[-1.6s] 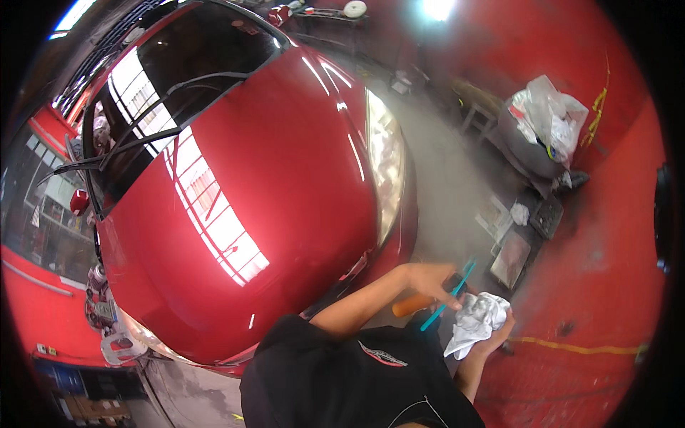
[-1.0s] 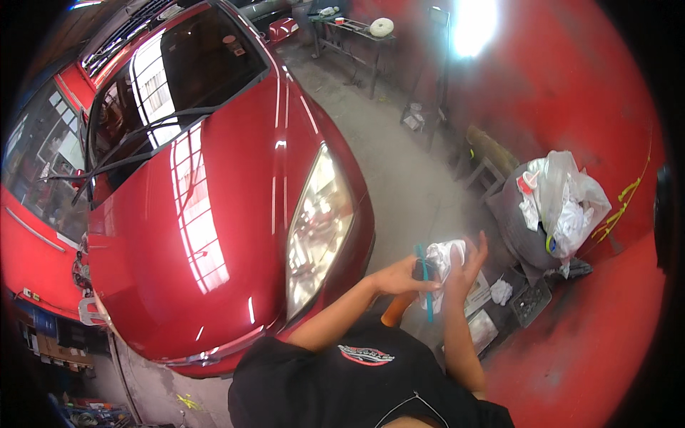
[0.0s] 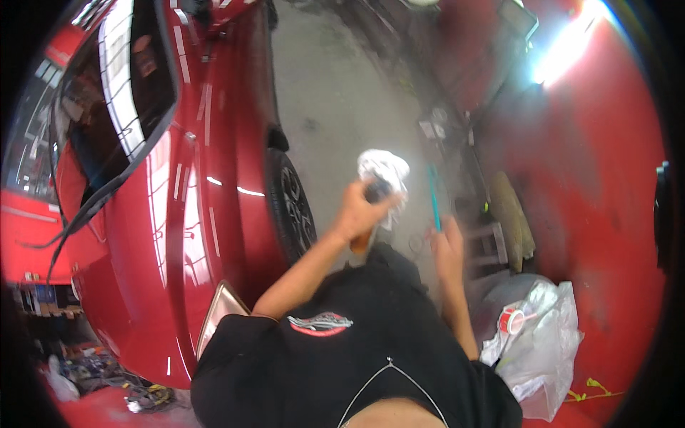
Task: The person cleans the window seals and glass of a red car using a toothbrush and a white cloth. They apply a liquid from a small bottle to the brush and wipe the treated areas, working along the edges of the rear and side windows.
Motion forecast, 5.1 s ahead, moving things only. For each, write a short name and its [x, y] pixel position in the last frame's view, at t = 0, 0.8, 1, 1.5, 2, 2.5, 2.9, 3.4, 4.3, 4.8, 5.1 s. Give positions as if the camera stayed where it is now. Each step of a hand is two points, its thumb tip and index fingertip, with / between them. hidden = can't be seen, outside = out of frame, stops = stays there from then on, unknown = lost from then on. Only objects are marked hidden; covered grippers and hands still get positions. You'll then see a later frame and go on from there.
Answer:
teal toothbrush: [435, 201] [417, 93] [414, 80] [422, 76] [462, 155] [334, 55] [126, 136] [95, 216] [100, 229] stops
white cloth: [385, 174] [400, 71] [399, 63] [407, 57] [357, 96] [254, 85] [161, 182] [311, 322] [343, 261] [339, 246] [335, 247]
amber spray bottle with black top: [367, 219] [388, 86] [387, 74] [397, 69] [356, 113] [260, 108] [170, 203] [316, 291] [342, 239] [339, 225] [335, 226]
left hand: [398, 195]/[389, 194] [403, 86]/[398, 84] [401, 75]/[398, 73] [412, 70]/[407, 67] [366, 101]/[355, 101] [266, 93]/[261, 95] [175, 193]/[160, 202] [315, 318]/[322, 320] [335, 261]/[349, 261] [332, 248]/[345, 249] [327, 247]/[340, 249]
right hand: [435, 230]/[433, 223] [424, 104]/[428, 105] [420, 90]/[423, 90] [429, 85]/[432, 85] [465, 145]/[465, 150] [340, 54]/[343, 58] [136, 117]/[133, 122] [96, 208]/[95, 214] [102, 222]/[102, 221] stops

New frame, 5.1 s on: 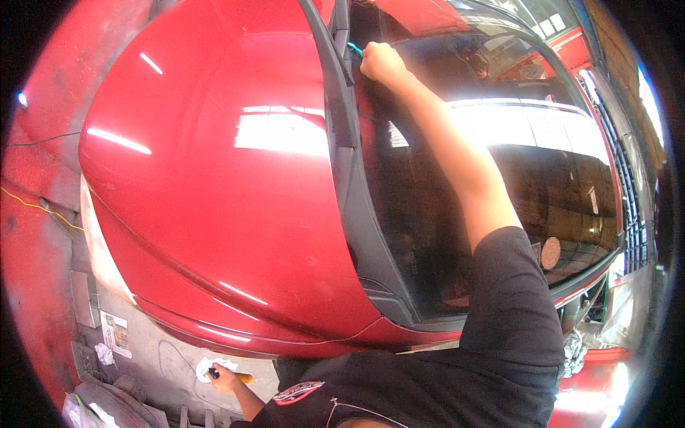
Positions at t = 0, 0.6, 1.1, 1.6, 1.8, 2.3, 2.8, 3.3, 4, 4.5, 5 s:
teal toothbrush: [359, 50] [359, 63] [363, 74] [359, 69] [349, 74] [357, 72] [349, 71] [357, 78] [355, 77] [353, 74] [345, 53]
right hand: [366, 65]/[370, 61] [369, 71]/[373, 70] [372, 83]/[374, 81] [367, 79]/[369, 79] [358, 83]/[360, 82] [363, 81]/[364, 80] [359, 83]/[362, 78] [363, 89]/[366, 85] [361, 87]/[364, 88] [357, 82]/[360, 77] [350, 64]/[356, 56]

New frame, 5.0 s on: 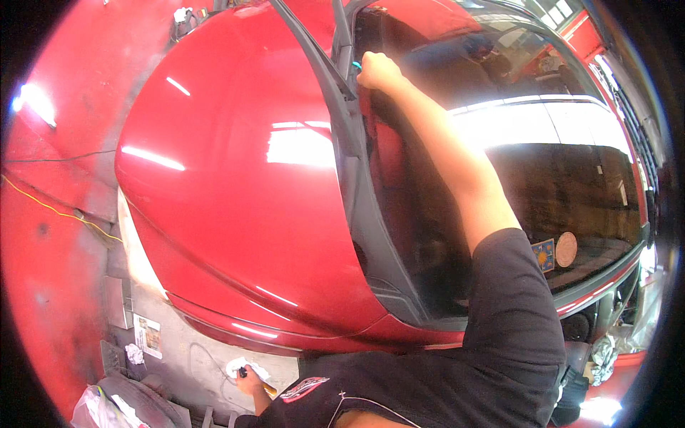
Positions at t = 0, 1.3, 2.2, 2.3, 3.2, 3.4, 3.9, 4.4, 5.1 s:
teal toothbrush: [359, 66] [369, 100] [370, 116] [370, 112] [371, 115] [369, 93] [366, 94] [334, 287] [250, 420]
white cloth: [242, 367] [248, 386] [253, 386] [254, 387] [255, 381] [252, 378] [200, 370] [183, 335] outside
amber spray bottle with black top: [259, 382] [267, 398] [271, 397] [273, 398] [274, 392] [271, 391] [223, 383] [208, 374] outside
left hand: [247, 366]/[241, 369] [251, 384]/[247, 386] [256, 385]/[252, 388] [257, 386]/[253, 389] [259, 380]/[256, 382] [256, 377]/[253, 379] [203, 372]/[204, 372] [191, 354]/[195, 349] outside
right hand: [364, 77]/[370, 69] [373, 112]/[378, 106] [380, 125]/[384, 121] [382, 125]/[386, 120] [381, 125]/[385, 123] [377, 102]/[382, 99] [376, 103]/[380, 100] [361, 302]/[330, 274] [264, 416]/[245, 420]

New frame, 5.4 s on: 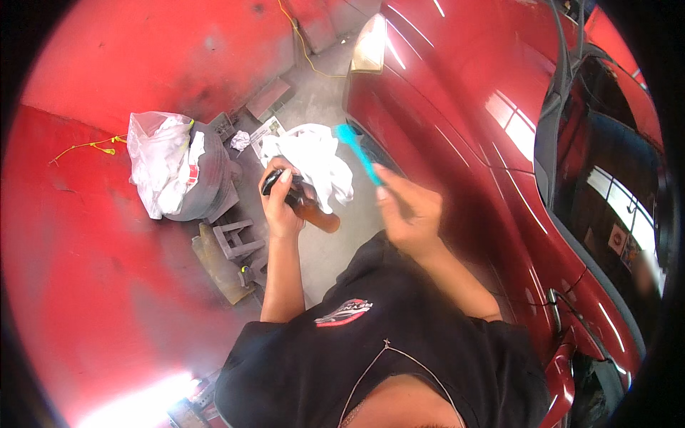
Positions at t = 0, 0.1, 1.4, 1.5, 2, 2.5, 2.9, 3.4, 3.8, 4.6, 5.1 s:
teal toothbrush: [363, 158] [322, 196] [287, 113] [287, 123] [283, 186] [300, 165] [310, 176] [315, 180] [305, 192] stops
white cloth: [314, 159] [324, 168] [600, 84] [595, 73] [588, 67] [585, 64] [581, 70] [578, 74] [575, 77] [569, 92] [571, 89]
amber spray bottle with black top: [305, 204] [316, 223] [291, 122] [292, 132] [284, 197] [303, 176] [311, 185] [315, 189] [306, 201] stops
left hand: [282, 176]/[292, 176] [299, 198]/[309, 191] [278, 95]/[284, 102] [278, 105]/[284, 112] [277, 169]/[271, 175] [291, 146]/[294, 155] [304, 156]/[306, 166] [309, 161]/[311, 173] [300, 173]/[302, 183] [299, 175]/[301, 186] [304, 172]/[305, 183]
right hand: [380, 193]/[376, 170] [348, 216]/[335, 196] [598, 89]/[602, 80] [594, 81]/[595, 71] [590, 74]/[588, 69] [582, 71]/[586, 71] [581, 80]/[583, 79] [578, 85]/[577, 84] [577, 88]/[575, 86] [571, 108]/[570, 106] [573, 103]/[572, 98]

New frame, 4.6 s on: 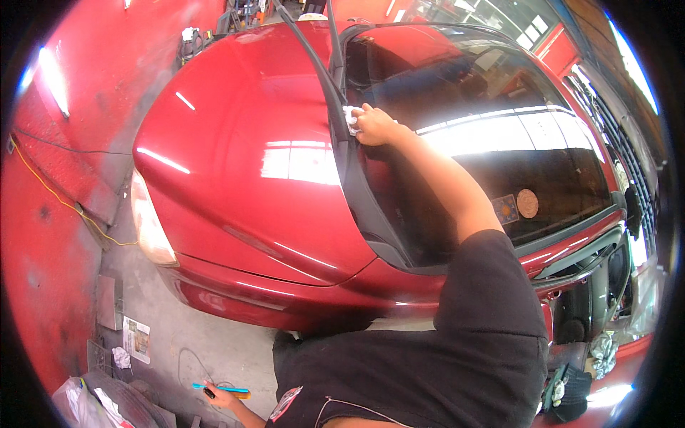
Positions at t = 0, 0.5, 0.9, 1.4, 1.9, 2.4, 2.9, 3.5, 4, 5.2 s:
teal toothbrush: [221, 388] [220, 384] [227, 395] [229, 391] [225, 382] [218, 371] [190, 338] [208, 381] [256, 405] outside
white cloth: [351, 119] [352, 114] [351, 90] [350, 86] [354, 114] [366, 158] [359, 228] [202, 356] [252, 390] outside
amber spray bottle with black top: [229, 395] [227, 390] [235, 402] [238, 397] [231, 388] [226, 378] [191, 346] [210, 388] [261, 416] outside
left hand: [203, 381]/[211, 384] [202, 375]/[211, 379] [209, 387]/[216, 391] [210, 384]/[218, 387] [207, 374]/[214, 377] [204, 363]/[210, 365] [180, 326]/[184, 315] [192, 372]/[198, 374] [234, 394]/[244, 397] outside
right hand: [361, 134]/[358, 130] [361, 127]/[356, 122] [358, 102]/[353, 97] [355, 97]/[350, 93] [362, 129]/[356, 124] [383, 167]/[369, 161] [392, 224]/[353, 205] [207, 359]/[191, 326] [254, 395]/[249, 380] outside

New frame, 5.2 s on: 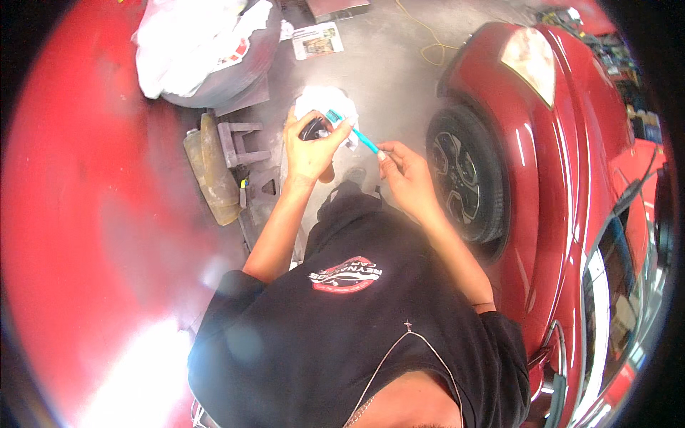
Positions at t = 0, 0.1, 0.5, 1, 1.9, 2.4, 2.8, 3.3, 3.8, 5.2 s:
teal toothbrush: [356, 133] [340, 127] [310, 116] [453, 200] [615, 246] [615, 221] [618, 211] [617, 210] [614, 212] [604, 226]
white cloth: [325, 108] [309, 103] [275, 105] [299, 160] [400, 147] [398, 130] [409, 148] [412, 141] [409, 145] [415, 153]
amber spray bottle with black top: [319, 147] [304, 144] [277, 144] [286, 166] [378, 155] [381, 140] [396, 155] [398, 148] [393, 153] [399, 162]
left hand: [350, 126]/[330, 134] [333, 121]/[313, 129] [302, 122]/[281, 126] [305, 157]/[294, 154] [400, 143]/[395, 144] [400, 126]/[395, 126] [412, 143]/[405, 144] [416, 138]/[409, 140] [414, 142]/[405, 142] [419, 149]/[411, 152]
right hand: [381, 157]/[378, 152] [367, 148]/[362, 144] [336, 134]/[331, 130] [455, 214]/[455, 212] [609, 260]/[608, 260] [613, 230]/[614, 226] [615, 219]/[615, 217] [612, 220]/[613, 218] [610, 222]/[610, 221] [599, 241]/[603, 231]

